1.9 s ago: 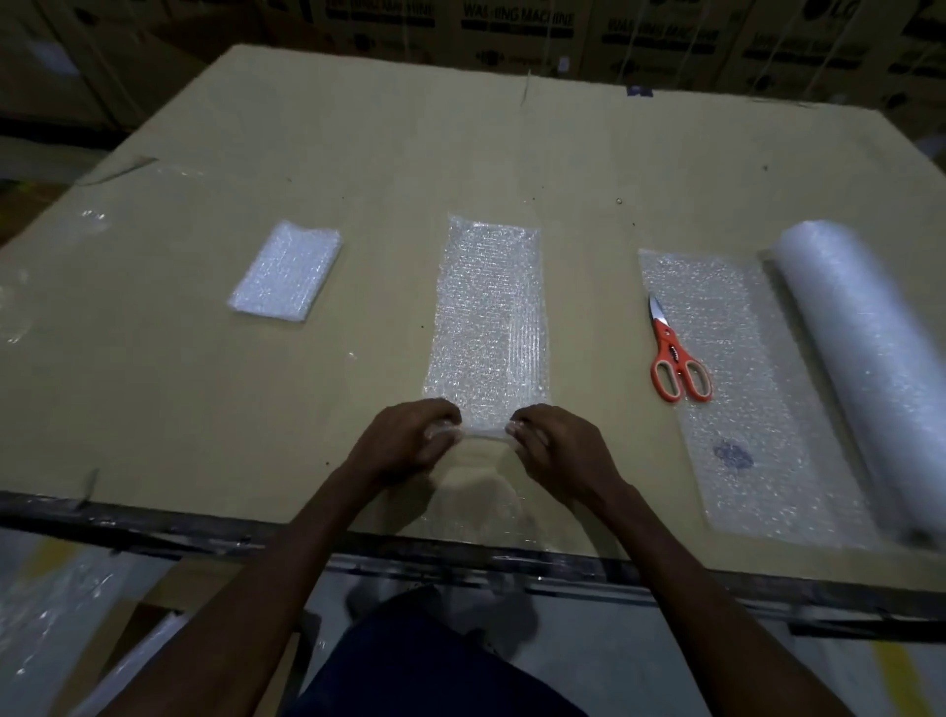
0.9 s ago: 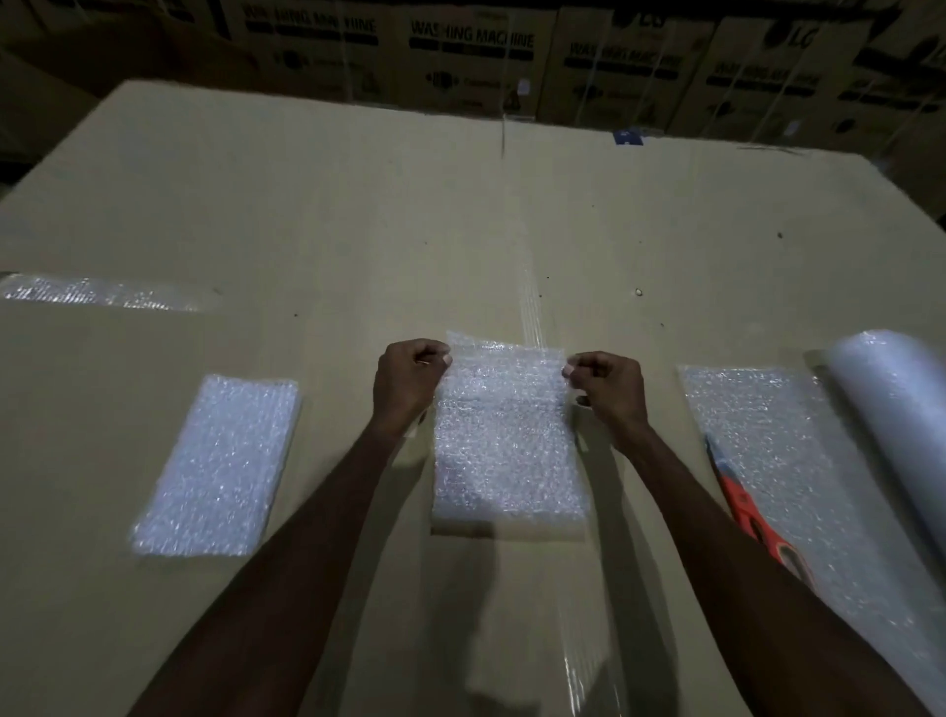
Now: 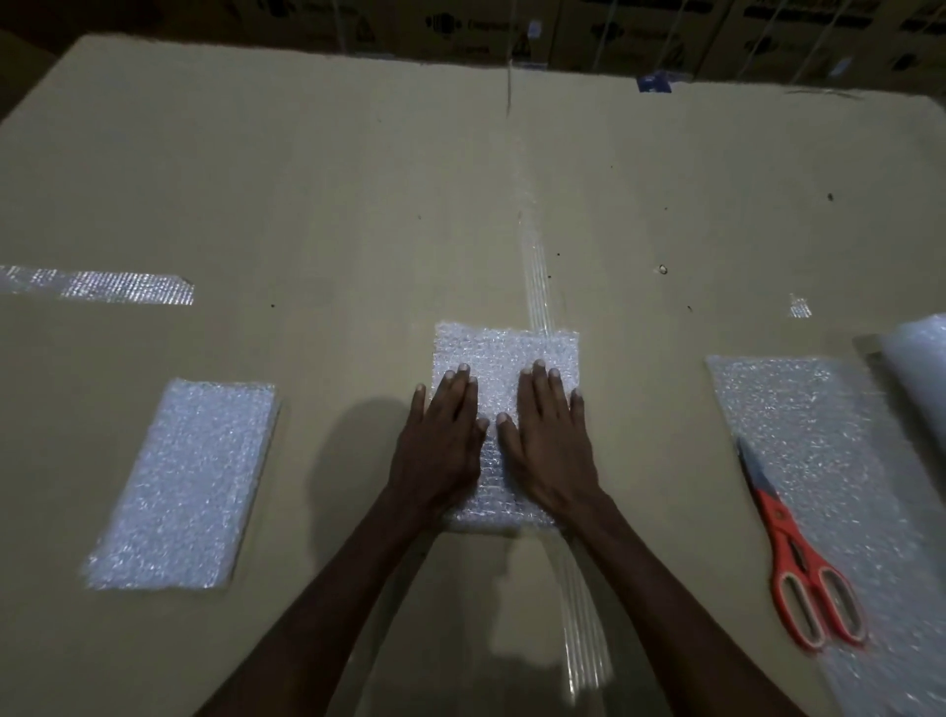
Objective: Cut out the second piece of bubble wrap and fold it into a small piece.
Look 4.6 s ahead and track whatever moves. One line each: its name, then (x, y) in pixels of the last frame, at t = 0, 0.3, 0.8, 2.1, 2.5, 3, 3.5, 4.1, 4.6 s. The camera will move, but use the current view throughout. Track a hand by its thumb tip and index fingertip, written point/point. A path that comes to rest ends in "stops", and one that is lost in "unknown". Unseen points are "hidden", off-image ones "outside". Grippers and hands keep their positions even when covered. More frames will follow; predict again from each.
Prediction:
cut bubble wrap piece: (503, 421) (504, 423) (504, 431) (517, 442) (515, 431) (535, 442) (545, 447) (569, 474) (553, 586)
left hand: (478, 419)/(468, 384) (477, 426)/(463, 381) (472, 503)/(480, 487) (459, 406)/(459, 390) (457, 397)/(459, 377) (503, 479)/(462, 493) (506, 455)/(477, 453) (548, 463)/(518, 406) (499, 548)/(514, 530)
right hand: (506, 413)/(528, 368) (506, 427)/(525, 371) (536, 516)/(547, 484) (573, 413)/(582, 397) (562, 394)/(578, 373) (534, 446)/(547, 406) (581, 428)/(603, 425) (596, 475)/(588, 448) (602, 578)/(604, 530)

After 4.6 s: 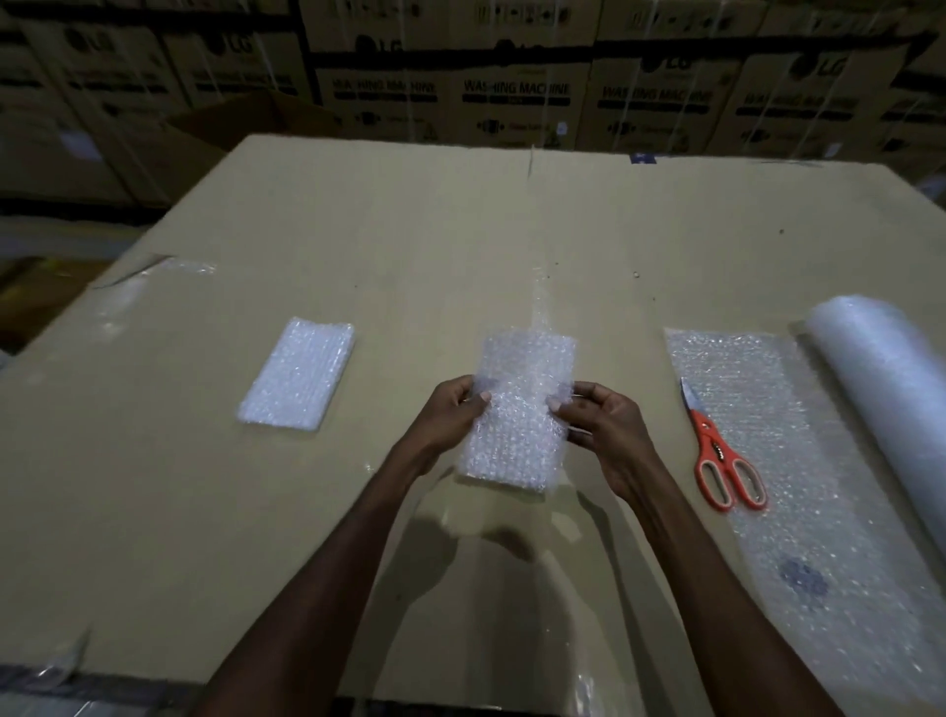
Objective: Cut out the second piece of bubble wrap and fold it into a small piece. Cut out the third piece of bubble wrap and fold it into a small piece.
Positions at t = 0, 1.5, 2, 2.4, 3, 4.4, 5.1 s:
cut bubble wrap piece: (519, 409) (297, 369) (311, 372) (314, 363) stops
bubble wrap roll: (897, 399) (897, 399) (897, 399) (897, 399) (897, 399) (877, 449) outside
left hand: (488, 392)/(499, 387) (268, 344)/(260, 324) (289, 378)/(299, 359) (307, 358)/(321, 335) (598, 427)/(589, 402) (651, 487)/(626, 431) (680, 490)/(645, 429)
right hand: (550, 408)/(557, 391) (325, 353)/(350, 336) (295, 383)/(329, 352) (339, 369)/(375, 336) (671, 430)/(682, 424) (869, 480)/(887, 429) (929, 496)/(937, 456)

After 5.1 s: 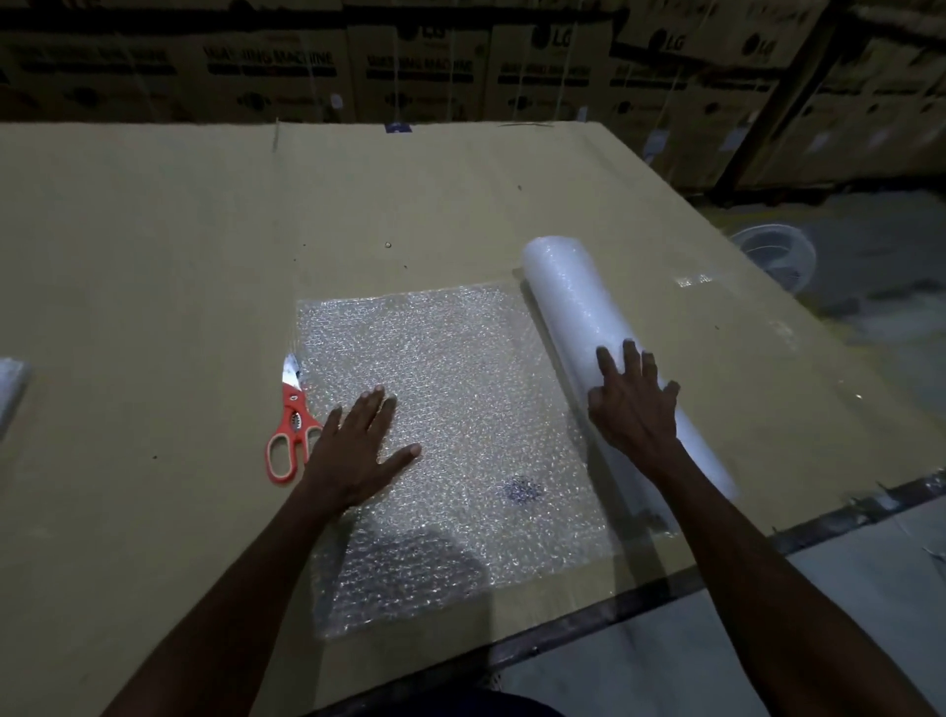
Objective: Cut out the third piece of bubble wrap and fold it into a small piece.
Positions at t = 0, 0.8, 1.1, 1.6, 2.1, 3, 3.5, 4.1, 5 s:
orange-handled scissors: (296, 418) (296, 418) (296, 418) (222, 418) (209, 417) (442, 614) outside outside outside
left hand: (415, 448)/(390, 396) (397, 441)/(373, 396) (371, 437)/(353, 409) (218, 466)/(205, 442) (218, 474)/(205, 445) (357, 529)/(332, 484) (385, 533)/(357, 483) (393, 520)/(357, 465) (394, 525)/(357, 467)
right hand: (601, 393)/(607, 359) (601, 400)/(611, 342) (553, 386)/(577, 331) (275, 432)/(293, 428) (254, 433)/(279, 436) (430, 614)/(435, 585) outside outside (478, 707)/outside

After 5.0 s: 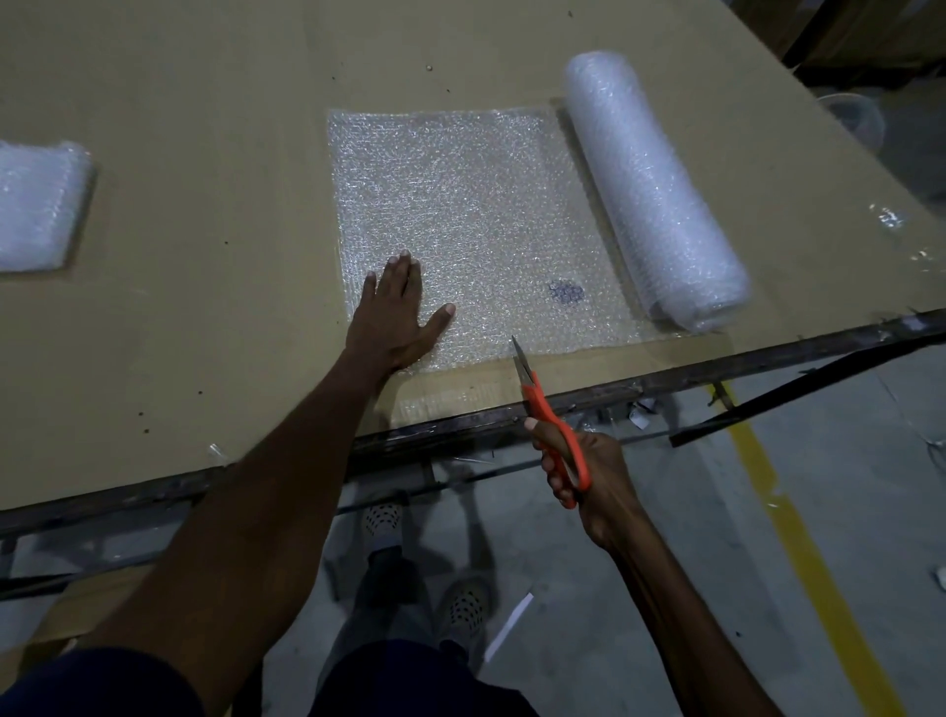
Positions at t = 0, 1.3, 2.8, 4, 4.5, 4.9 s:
orange-handled scissors: (542, 412) (534, 386) (524, 362) (517, 335) (512, 326) (510, 320)
right hand: (527, 425)/(534, 448) (515, 398)/(522, 421) (501, 366)/(519, 397) (493, 336)/(509, 370) (487, 327)/(507, 356) (483, 324)/(505, 354)

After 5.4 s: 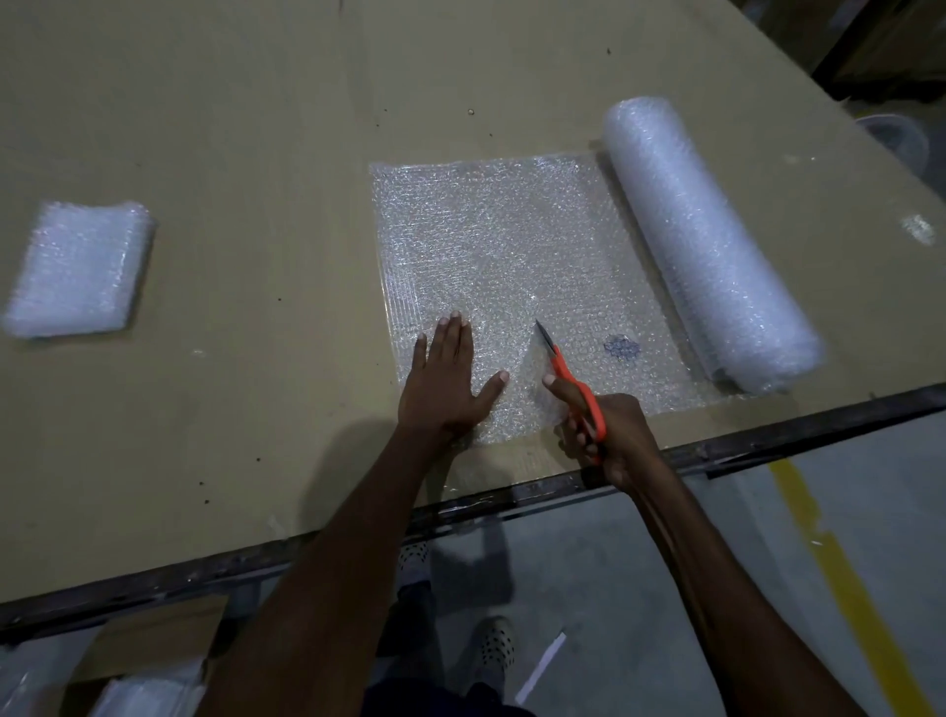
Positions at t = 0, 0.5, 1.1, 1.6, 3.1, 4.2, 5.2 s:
orange-handled scissors: (568, 377) (566, 369) (566, 379) (566, 372) (549, 337) (541, 311) (533, 293)
left hand: (502, 373)/(463, 323) (502, 373)/(463, 322) (495, 342)/(458, 299) (484, 320)/(450, 276) (484, 286)/(453, 245) stops
right hand: (542, 380)/(570, 415) (539, 371)/(569, 408) (545, 379)/(568, 416) (543, 375)/(560, 402) (529, 339)/(543, 372) (520, 316)/(545, 350) (513, 295)/(536, 331)

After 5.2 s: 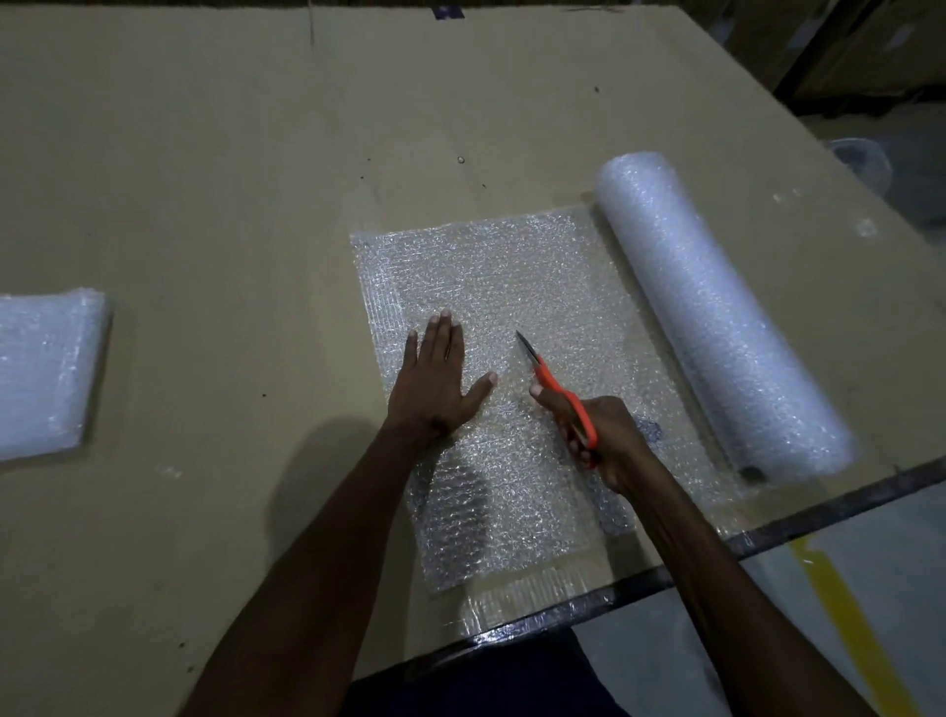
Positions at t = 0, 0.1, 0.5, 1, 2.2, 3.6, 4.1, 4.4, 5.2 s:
orange-handled scissors: (553, 387) (548, 379) (545, 370) (540, 362) (537, 349) (519, 318) (518, 313) (517, 310) (511, 301)
left hand: (491, 374)/(454, 323) (491, 375)/(454, 322) (491, 374)/(454, 323) (492, 375)/(453, 324) (482, 330)/(442, 282) (482, 333)/(440, 288) (471, 309)/(431, 258) (467, 275)/(438, 252) (464, 273)/(426, 235)
right hand: (531, 391)/(557, 428) (526, 381)/(550, 420) (522, 374)/(552, 411) (517, 365)/(534, 402) (515, 353)/(538, 385) (498, 323)/(523, 354) (498, 320)/(519, 350) (497, 312)/(518, 345) (493, 305)/(513, 335)

